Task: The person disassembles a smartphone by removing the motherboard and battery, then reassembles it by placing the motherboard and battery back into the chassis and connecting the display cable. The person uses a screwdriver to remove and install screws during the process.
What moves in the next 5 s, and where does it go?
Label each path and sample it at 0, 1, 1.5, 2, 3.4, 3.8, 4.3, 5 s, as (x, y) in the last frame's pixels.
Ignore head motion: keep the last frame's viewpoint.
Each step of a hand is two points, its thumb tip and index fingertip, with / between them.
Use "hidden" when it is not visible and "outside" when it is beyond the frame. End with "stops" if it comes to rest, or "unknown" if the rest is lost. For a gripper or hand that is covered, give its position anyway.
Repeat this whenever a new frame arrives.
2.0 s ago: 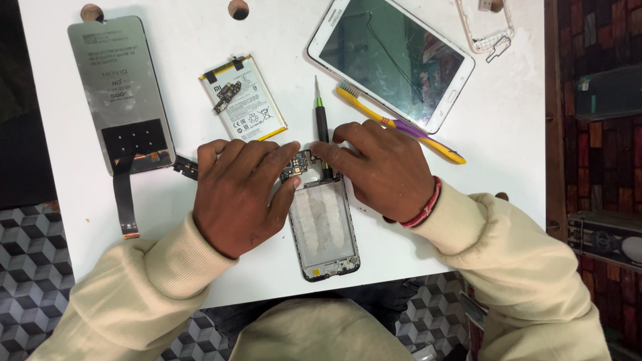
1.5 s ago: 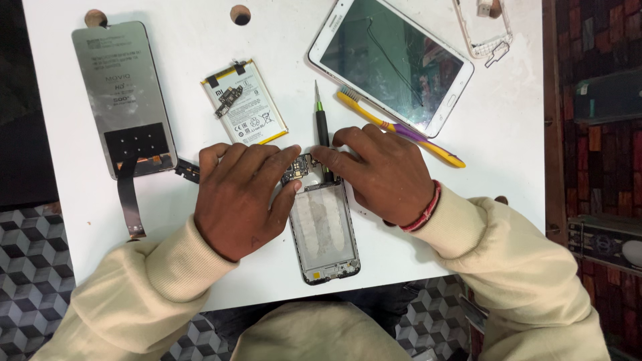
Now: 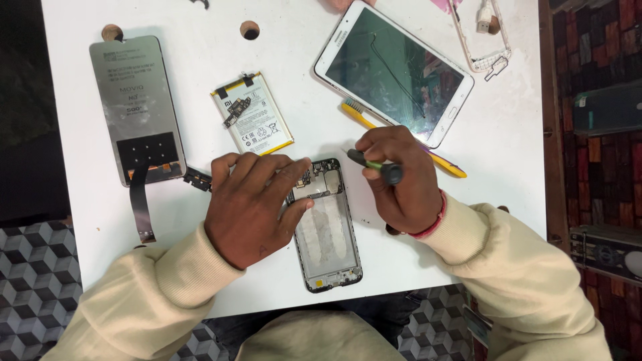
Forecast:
display panel with flex cable: (137, 110) (137, 110) (137, 110) (137, 110) (122, 98) (142, 97) (232, 124) (379, 165)
green and black screwdriver: (373, 164) (356, 160) (361, 151) (364, 147) (347, 152) stops
phone motherboard: (317, 178) (318, 182) (319, 182) (322, 180) (337, 166) stops
left hand: (310, 205)/(307, 164) (311, 205)/(307, 172) (311, 205)/(308, 181) (311, 205)/(309, 179) (199, 131)/(141, 82) (175, 128)/(103, 62) (267, 173)/(178, 100) (308, 199)/(312, 167)
right hand: (363, 165)/(374, 151) (346, 171)/(372, 131) (351, 167)/(383, 131) (352, 164)/(383, 129) (366, 134)/(363, 126) (345, 163)/(339, 138) (376, 140)/(364, 118) (390, 155)/(422, 75)

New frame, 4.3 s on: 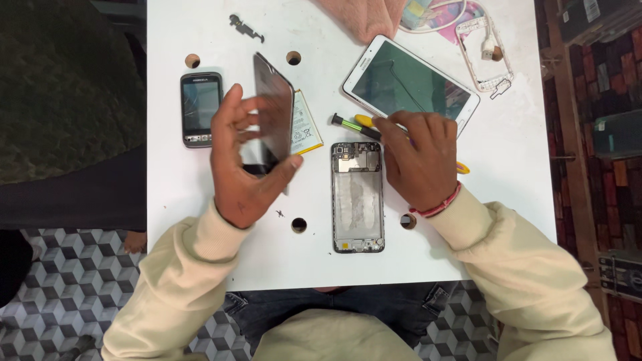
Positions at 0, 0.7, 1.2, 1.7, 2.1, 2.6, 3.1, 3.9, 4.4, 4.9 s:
phone chassis frame: (357, 198) (357, 198) (357, 198) (357, 198) (357, 198) (357, 190) (340, 199) (336, 187) (310, 182) (318, 183)
display panel with flex cable: (273, 115) (388, 154) (403, 130) (396, 146) (425, 132) (415, 134) (417, 130) (427, 130) (386, 153) (396, 136)
phone motherboard: (357, 157) (357, 157) (357, 157) (357, 157) (357, 157) (357, 157) (351, 166) (337, 154) hidden hidden
left hand: (296, 159)/(237, 95) (328, 184)/(334, 159) (354, 223)/(349, 168) (328, 196)/(334, 178) (340, 193)/(327, 148) (340, 196)/(341, 137) (320, 185)/(345, 153) (324, 221)/(317, 140) (277, 180)/(312, 144) (299, 184)/(292, 118)
right hand: (390, 140)/(378, 118) (399, 148)/(427, 84) (425, 130)/(456, 71) (413, 154)/(435, 87) (444, 135)/(468, 78) (425, 125)/(467, 66) (428, 130)/(470, 73) (443, 127)/(473, 67) (405, 160)/(422, 89) (410, 142)/(438, 78)

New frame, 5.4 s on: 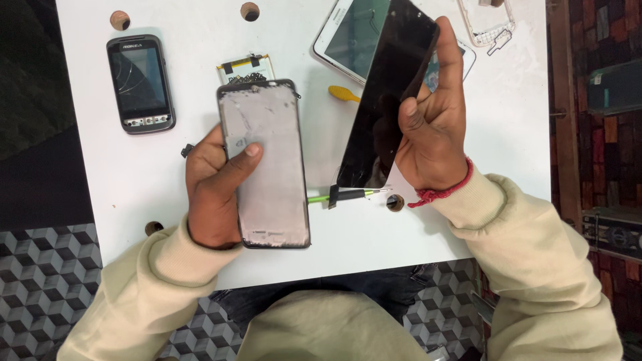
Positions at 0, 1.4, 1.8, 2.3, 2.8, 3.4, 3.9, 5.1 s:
phone chassis frame: (267, 165) (298, 194) (298, 194) (290, 190) (310, 197) (303, 189) (340, 282) (366, 298)
display panel with flex cable: (387, 95) (335, 100) (335, 100) (335, 100) (335, 85) (349, 111) (366, 77) (363, 77)
green and black screwdriver: (343, 196) (396, 304) (388, 198) (367, 124) (364, 151) (360, 189) (382, 243) (382, 244)
left hand: (258, 149)/(270, 117) (279, 166)/(303, 169) (280, 164)/(304, 165) (272, 162)/(295, 162) (299, 169)/(312, 182) (284, 164)/(281, 191) (342, 293)/(336, 284) (333, 302)/(338, 288)
right hand: (401, 102)/(442, 25) (376, 312)/(375, 275) (385, 202)/(367, 172) (376, 133)/(384, 123) (356, 136)/(336, 115) (357, 163)/(364, 130) (370, 134)/(370, 108) (357, 147)/(357, 110)

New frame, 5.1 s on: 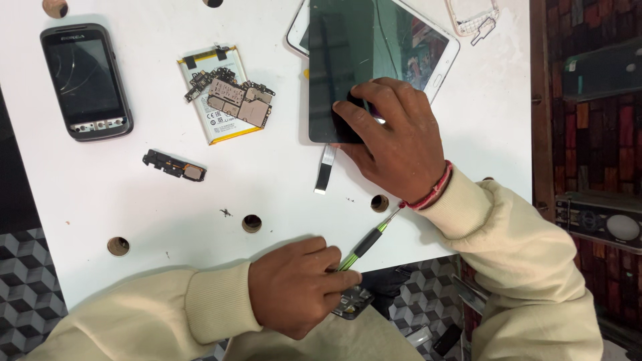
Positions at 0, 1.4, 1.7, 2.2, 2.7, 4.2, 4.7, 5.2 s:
phone chassis frame: (351, 301) (261, 196) (299, 205) (287, 197) (286, 203) (293, 212) stops
display panel with flex cable: (342, 70) (352, 71) (358, 99) (331, 183) (326, 191) (318, 193) (317, 201) (316, 200)
green and black screwdriver: (366, 244) (220, 92) stops
left hand: (318, 308)/(322, 292) (245, 169)/(244, 172) (281, 189)/(258, 126) (261, 175)/(226, 107) (260, 175)/(223, 103) (265, 179)/(236, 109) (261, 183)/(232, 107) (261, 181)/(231, 108)
right hand: (337, 145)/(336, 106) (393, 122)/(393, 100) (418, 129)/(419, 108) (372, 204)/(396, 190) (367, 214)/(388, 201) (365, 210)/(382, 208) (367, 218)/(384, 214) (369, 219)/(384, 215)

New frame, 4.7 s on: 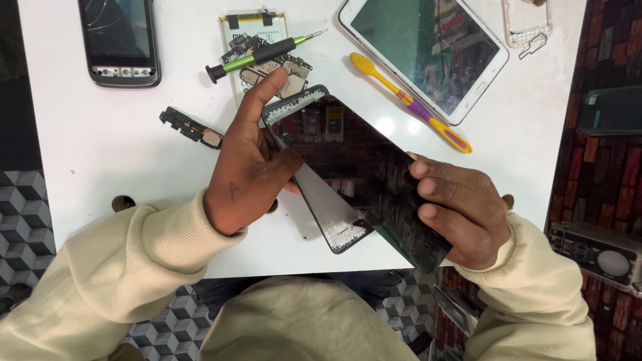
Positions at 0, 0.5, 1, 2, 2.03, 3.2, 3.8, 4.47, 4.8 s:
phone chassis frame: (321, 193) (319, 192) (319, 193) (319, 194) (319, 194) (297, 143) (363, 132) (348, 141) (320, 144)
display panel with flex cable: (361, 180) (360, 180) (361, 179) (356, 179) (356, 179) (305, 135) (363, 126) (369, 170) (372, 188)
left hand: (296, 155)/(279, 71) (295, 153)/(277, 71) (297, 154)/(279, 73) (301, 153)/(280, 72) (299, 154)/(280, 72) (272, 126)/(251, 51) (298, 141)/(286, 103) (303, 132)/(296, 102) (289, 111)/(258, 49)
right hand: (403, 206)/(427, 204) (404, 207)/(427, 204) (402, 209)/(425, 204) (399, 208)/(420, 205) (397, 209)/(417, 205) (330, 242)/(335, 189) (422, 139)/(438, 105) (404, 122)/(410, 97) (380, 156)/(381, 140)

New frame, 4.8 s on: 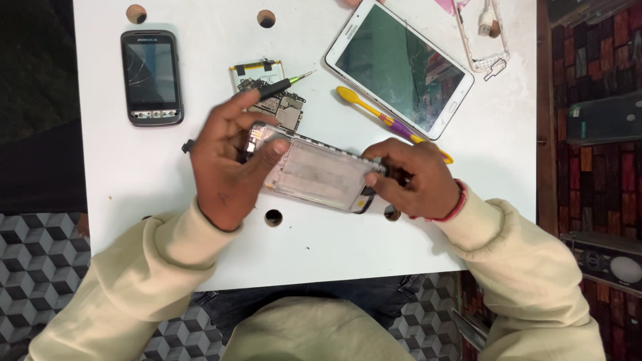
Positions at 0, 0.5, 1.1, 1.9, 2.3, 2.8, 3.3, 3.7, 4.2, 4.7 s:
phone chassis frame: (314, 168) (306, 152) (306, 152) (310, 144) (337, 179) (339, 183) (336, 196) stops
display panel with flex cable: (361, 205) (337, 212) (332, 202) (327, 203) (335, 237) (327, 248) (331, 258) stops
phone motherboard: (280, 107) (280, 107) (280, 107) (280, 107) (280, 107) (280, 107) (280, 107) (280, 107) (280, 107) (285, 133)
left hand: (285, 143)/(259, 96) (267, 154)/(261, 90) (273, 162)/(286, 133) (299, 177)/(305, 156) (324, 198)/(328, 167) (324, 206)/(306, 131) (319, 209)/(322, 179) (320, 200)/(321, 182) (299, 141)/(284, 97) (298, 143)/(289, 122)
right hand: (368, 177)/(368, 163) (362, 194)/(358, 184) (362, 189)/(365, 181) (354, 198)/(366, 190) (359, 206)/(346, 173) (358, 184)/(366, 121) (353, 192)/(353, 151) (346, 190)/(350, 166) (355, 179)/(359, 167) (353, 151)/(356, 135)

